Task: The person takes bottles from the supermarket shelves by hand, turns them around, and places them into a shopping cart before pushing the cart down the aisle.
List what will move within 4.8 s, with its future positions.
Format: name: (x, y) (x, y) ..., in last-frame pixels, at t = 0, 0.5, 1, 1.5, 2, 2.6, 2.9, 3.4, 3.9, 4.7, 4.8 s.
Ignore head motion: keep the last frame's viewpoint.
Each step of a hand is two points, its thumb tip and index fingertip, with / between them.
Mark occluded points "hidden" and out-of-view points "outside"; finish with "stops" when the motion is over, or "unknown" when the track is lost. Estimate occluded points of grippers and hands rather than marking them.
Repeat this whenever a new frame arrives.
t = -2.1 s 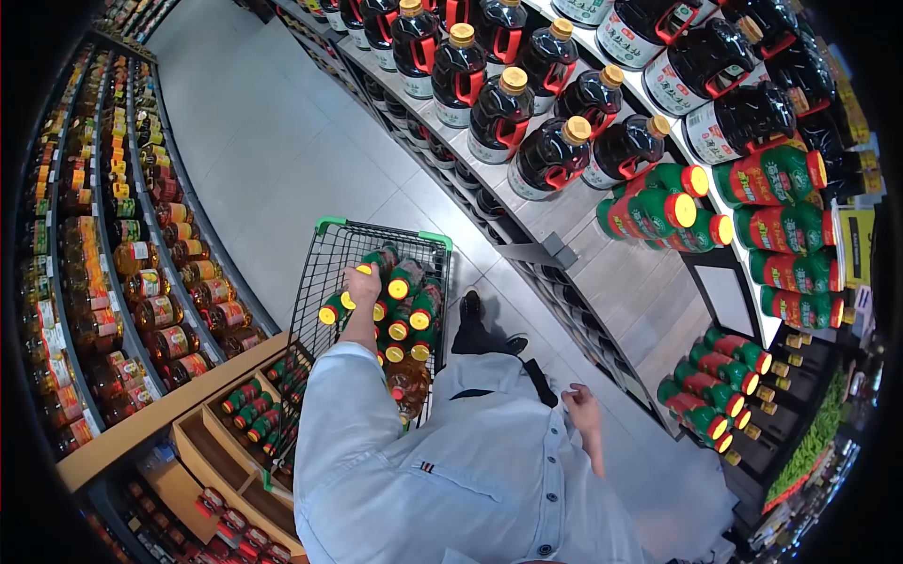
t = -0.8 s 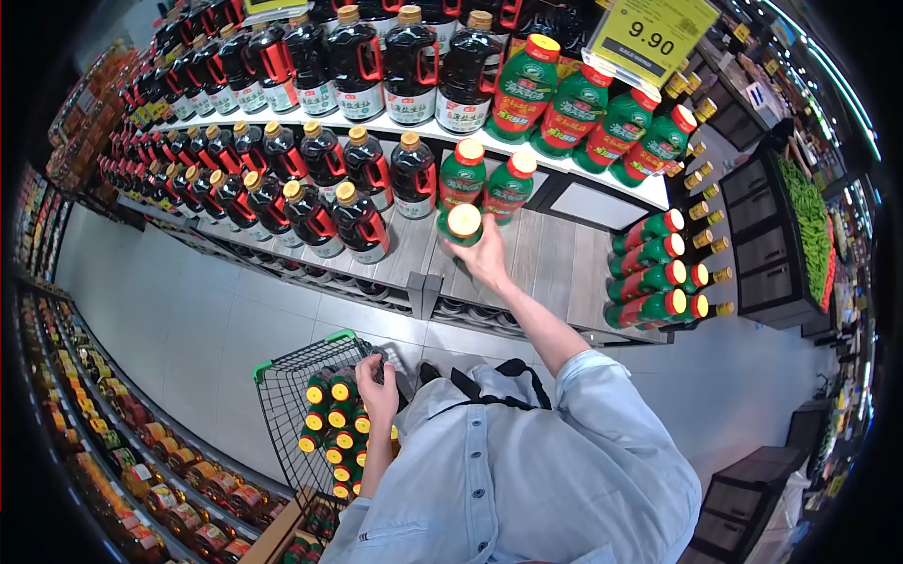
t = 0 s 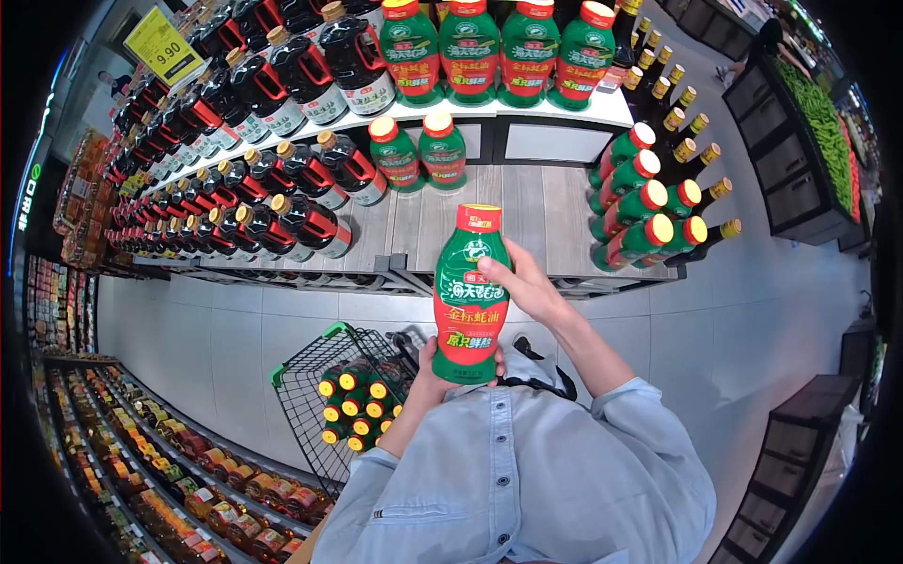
green oyster sauce bottle: (471, 296) (515, 317) (522, 306) (555, 299) (564, 298) (574, 295) (581, 305) (548, 306) (513, 356) (328, 367) (338, 358)
left hand: (427, 338)/(497, 335) (485, 372)/(541, 351) (555, 376)/(510, 333) (577, 384)/(521, 341) (587, 385)/(539, 344) (586, 382)/(549, 335) (566, 360)/(540, 317) (517, 338)/(496, 311) (507, 360)/(478, 354) (324, 365)/(311, 377) (337, 357)/(322, 366)
right hand: (479, 260)/(474, 252) (554, 272)/(523, 276) (564, 292)/(510, 282) (618, 282)/(536, 281) (636, 275)/(538, 276) (647, 285)/(553, 275) (611, 353)/(562, 284) (562, 352)/(544, 274) (518, 388)/(509, 326) (493, 348)/(494, 320) (497, 349)/(500, 321)

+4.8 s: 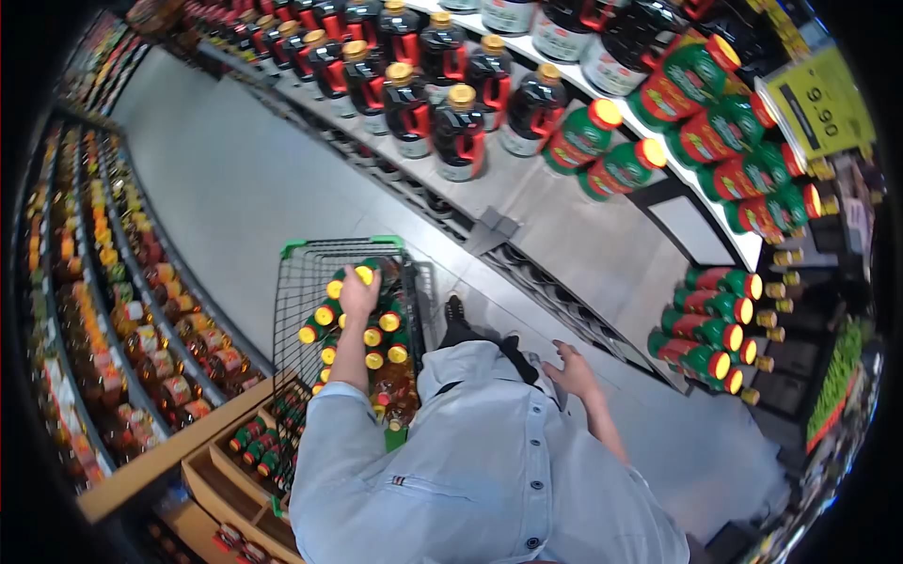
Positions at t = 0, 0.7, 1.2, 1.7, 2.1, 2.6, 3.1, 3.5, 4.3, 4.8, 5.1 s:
green oyster sauce bottle: (621, 169) (621, 169) (617, 172) (622, 187) (594, 247) (544, 310) (586, 331) (602, 377) (616, 401) (625, 404) (626, 406)
left hand: (377, 272)/(354, 272) (395, 287)/(376, 280) (440, 340)/(427, 327) (455, 343)/(445, 325) (471, 316)/(476, 308) (510, 304)/(552, 341) (555, 334)/(606, 365) (591, 405)/(627, 403) (596, 442)/(633, 423) (615, 445)/(637, 428) (614, 446)/(640, 428)
right hand: (543, 365)/(556, 341) (602, 239)/(634, 221) (613, 161)/(630, 146) (612, 184)/(634, 174) (600, 237)/(621, 228) (579, 292)/(571, 277) (635, 349)/(613, 327) (646, 386)/(626, 364) (660, 419)/(641, 394) (637, 432)/(638, 400) (636, 440)/(639, 405)

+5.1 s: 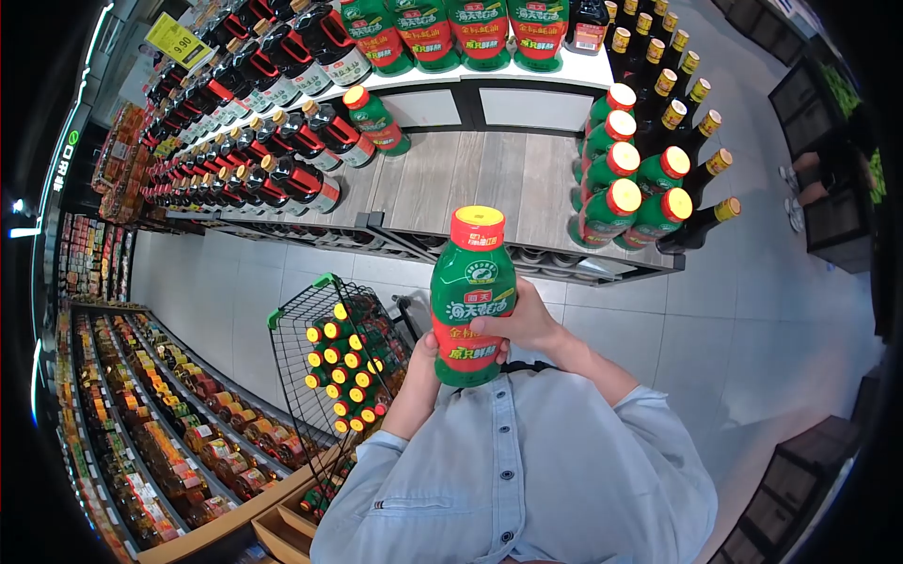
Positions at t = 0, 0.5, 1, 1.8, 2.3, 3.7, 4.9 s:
green oyster sauce bottle: (471, 298) (464, 301) (460, 329) (460, 298) (458, 303) (431, 324) (294, 339)
left hand: (428, 337)/(500, 314) (423, 352)/(495, 311) (420, 368)/(452, 308) (442, 365)/(488, 308) (447, 357)/(489, 310) (404, 318)/(380, 300) (282, 337)/(282, 357)
right hand: (470, 325)/(470, 287) (465, 334)/(461, 289) (463, 369)/(449, 304) (456, 321)/(455, 279) (454, 326)/(454, 283) (460, 359)/(434, 300) (457, 311)/(465, 298)

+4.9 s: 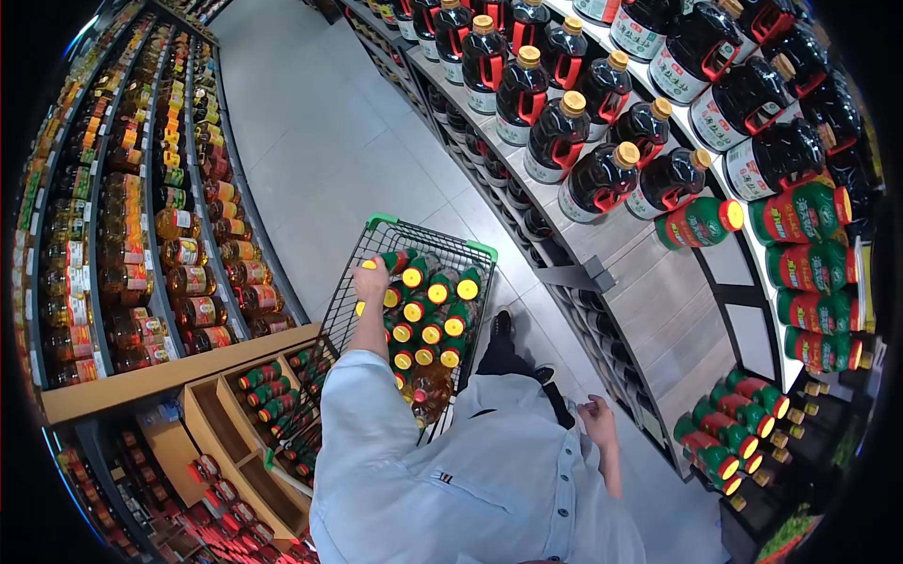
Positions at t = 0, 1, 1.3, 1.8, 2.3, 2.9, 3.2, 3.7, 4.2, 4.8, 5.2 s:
green oyster sauce bottle: (697, 223) (697, 223) (697, 222) (684, 287) (668, 404) (682, 459) (678, 482) (674, 484) (590, 484) (561, 477) (503, 451)
left hand: (379, 255)/(357, 269) (426, 292)/(410, 286) (489, 329)/(482, 316) (526, 322)/(527, 316) (625, 400)/(648, 434) (640, 497)/(677, 463) (623, 523)/(662, 492) (626, 520)/(657, 492) (598, 498)/(582, 477) (567, 487)/(545, 472) (488, 459)/(460, 453)
right hand: (580, 408)/(589, 399) (674, 283)/(702, 279) (697, 221)/(727, 216) (701, 285)/(717, 279) (715, 417)/(713, 391) (702, 490)/(696, 440) (707, 511)/(699, 463) (698, 515)/(687, 466) (589, 504)/(602, 464) (566, 496)/(564, 455) (564, 457)/(572, 422)

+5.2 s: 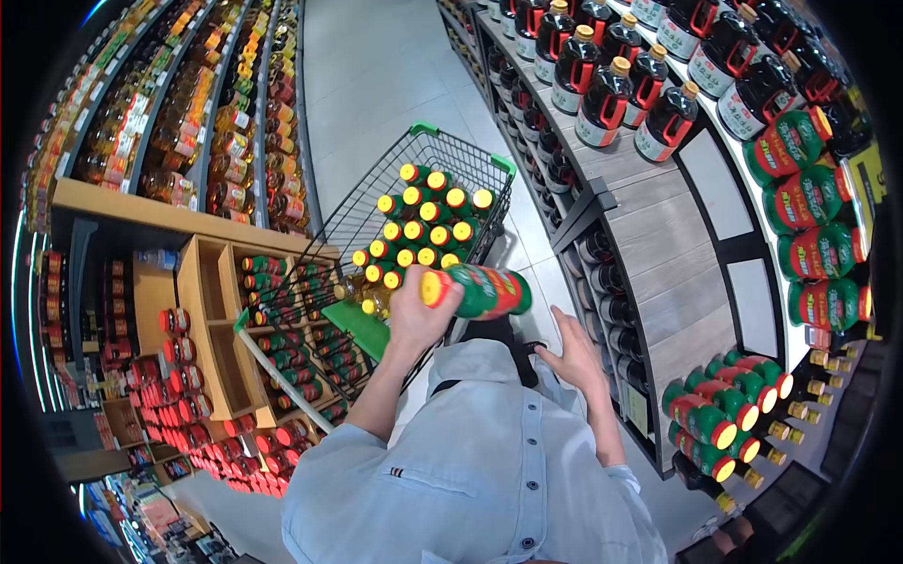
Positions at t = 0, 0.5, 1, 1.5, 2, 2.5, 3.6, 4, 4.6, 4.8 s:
wire shopping cart with green trim: (402, 247) (402, 247) (402, 247) (402, 247) (403, 270) (394, 283) (425, 293) (441, 288) stops
green oyster sauce bottle: (477, 292) (450, 145) (459, 154) (445, 197) stops
left hand: (459, 286)/(433, 276) (453, 155)/(432, 151) (471, 165)/(449, 160) (468, 222)/(460, 212) (345, 389)/(338, 387) (342, 419)/(335, 427) (358, 417)/(350, 422) (368, 422)/(362, 429) stops
right hand: (541, 352)/(556, 308) (567, 345)/(585, 330) (561, 351)/(573, 346) (565, 341)/(573, 332) (540, 365)/(545, 355) (481, 400)/(490, 390) (445, 433)/(463, 416) (469, 337)/(476, 328) (464, 342)/(476, 329) (467, 403)/(482, 381)

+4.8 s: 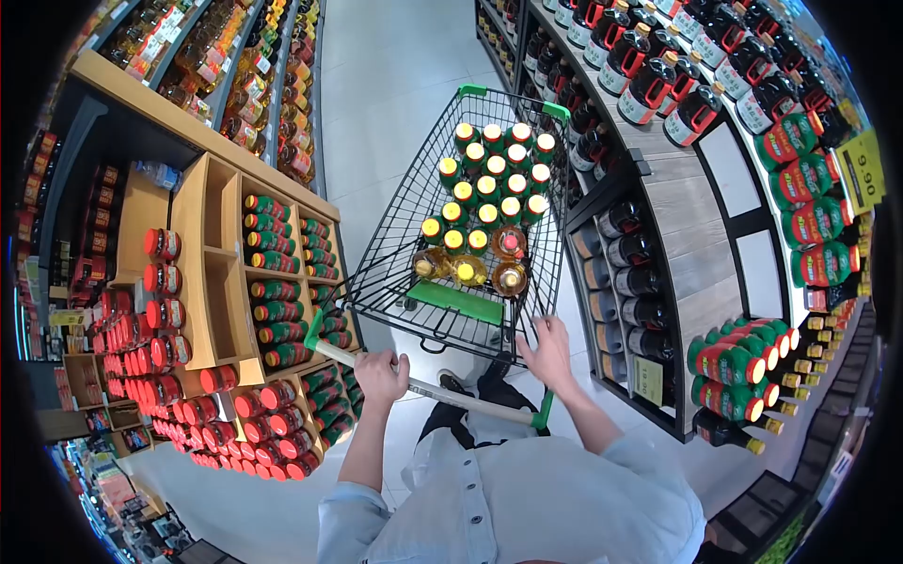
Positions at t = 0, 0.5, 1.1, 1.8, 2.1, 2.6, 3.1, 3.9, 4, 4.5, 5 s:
wire shopping cart with green trim: (468, 237) (471, 234) (479, 220) (474, 186) (476, 193) (466, 191) (449, 188) (433, 224) (432, 229) (423, 244) (423, 241)
left hand: (403, 356)/(394, 367) (410, 359)/(403, 371) (443, 355)/(429, 368) (436, 302)/(423, 315) (455, 320)/(437, 333) (442, 314)/(430, 322) (387, 301)/(384, 306) (337, 341)/(337, 339) (335, 345)/(336, 344) (319, 356)/(319, 347) (342, 378)/(305, 369)
right hand: (521, 340)/(539, 315) (540, 390)/(558, 373) (568, 366)/(580, 353) (571, 314)/(588, 298) (589, 316)/(601, 304) (585, 304)/(590, 295) (536, 325)/(539, 313) (473, 398)/(491, 371) (468, 403)/(488, 374) (449, 420)/(467, 395) (560, 349)/(557, 350)

